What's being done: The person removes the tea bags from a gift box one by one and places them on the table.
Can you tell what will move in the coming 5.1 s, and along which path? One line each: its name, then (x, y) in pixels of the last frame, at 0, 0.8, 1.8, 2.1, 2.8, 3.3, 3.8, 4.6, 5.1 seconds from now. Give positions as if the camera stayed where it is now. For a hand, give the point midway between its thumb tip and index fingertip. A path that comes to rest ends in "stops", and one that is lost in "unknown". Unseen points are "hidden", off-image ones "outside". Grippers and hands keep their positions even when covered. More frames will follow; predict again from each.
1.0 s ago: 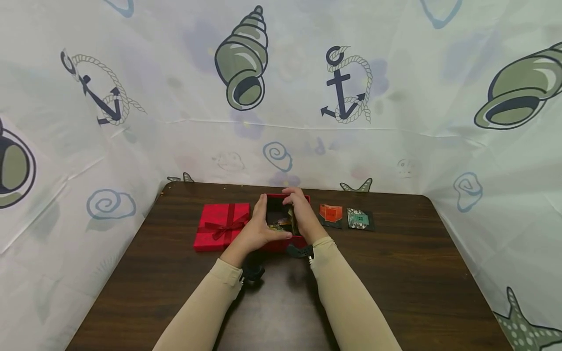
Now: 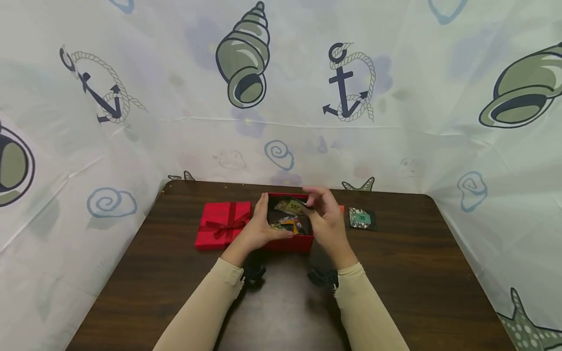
yellow-label tea bag: (292, 207) (428, 188) (400, 218) (394, 223) stops
right hand: (297, 199) (429, 186) (399, 216) (392, 222) (385, 225) (387, 224) (407, 221) (424, 217) (417, 206)

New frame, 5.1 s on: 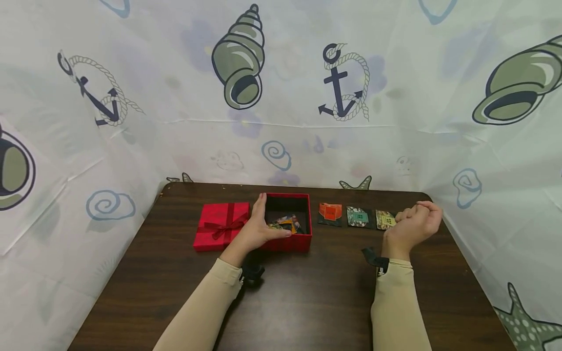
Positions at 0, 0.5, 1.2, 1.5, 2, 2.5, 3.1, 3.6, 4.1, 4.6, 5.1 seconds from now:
light green-label tea bag: (276, 226) (276, 226) (276, 226) (276, 226) (276, 226) (276, 226) (275, 226) (275, 225) (276, 218) stops
right hand: (412, 204) (360, 189) (288, 189) (277, 199) (273, 212) (269, 220) (274, 227) (272, 221) (270, 207) (276, 197) (276, 204)

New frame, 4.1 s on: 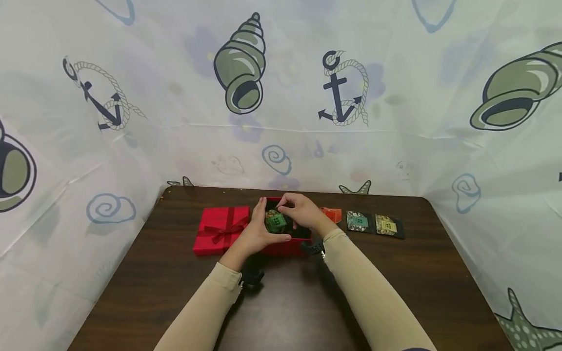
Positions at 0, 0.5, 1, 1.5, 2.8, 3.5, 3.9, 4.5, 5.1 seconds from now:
light green-label tea bag: (276, 221) (280, 218) (277, 218) (282, 235) (336, 252) (331, 256) (333, 255) (334, 249) (334, 249)
right hand: (270, 210) (276, 201) (276, 207) (287, 231) (335, 241) (320, 257) (322, 258) (323, 257) (327, 254)

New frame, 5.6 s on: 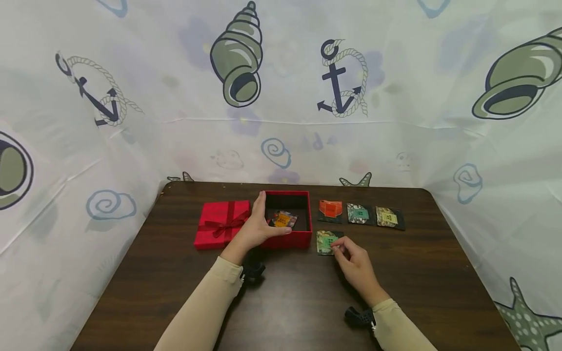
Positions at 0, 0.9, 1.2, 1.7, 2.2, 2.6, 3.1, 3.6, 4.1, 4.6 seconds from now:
right hand: (324, 247) (281, 220) (280, 201) (274, 201) (270, 206) (266, 215) (265, 222) (264, 222) (267, 212) (277, 199)

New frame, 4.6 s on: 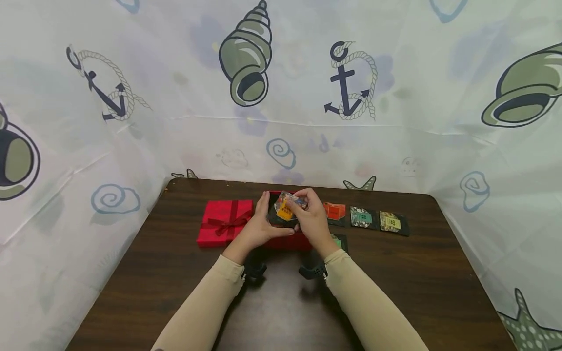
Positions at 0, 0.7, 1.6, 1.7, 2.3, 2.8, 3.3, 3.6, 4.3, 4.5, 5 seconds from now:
orange-label floral tea bag: (285, 210) (296, 218) (354, 259) (357, 259) (372, 248) stops
right hand: (281, 199) (293, 214) (349, 245) (354, 244) (366, 246) (359, 249) (360, 248) (360, 249) (369, 248) (368, 245) (344, 243)

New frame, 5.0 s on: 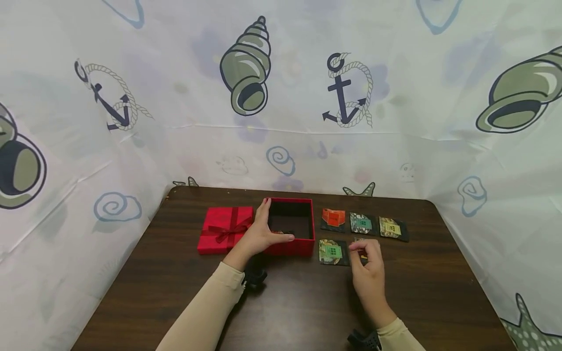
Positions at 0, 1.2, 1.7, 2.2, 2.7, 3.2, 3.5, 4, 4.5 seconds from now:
right hand: (343, 248) (284, 216) (287, 221) (288, 224) (285, 226) (286, 223) (284, 225) (283, 232) (276, 219)

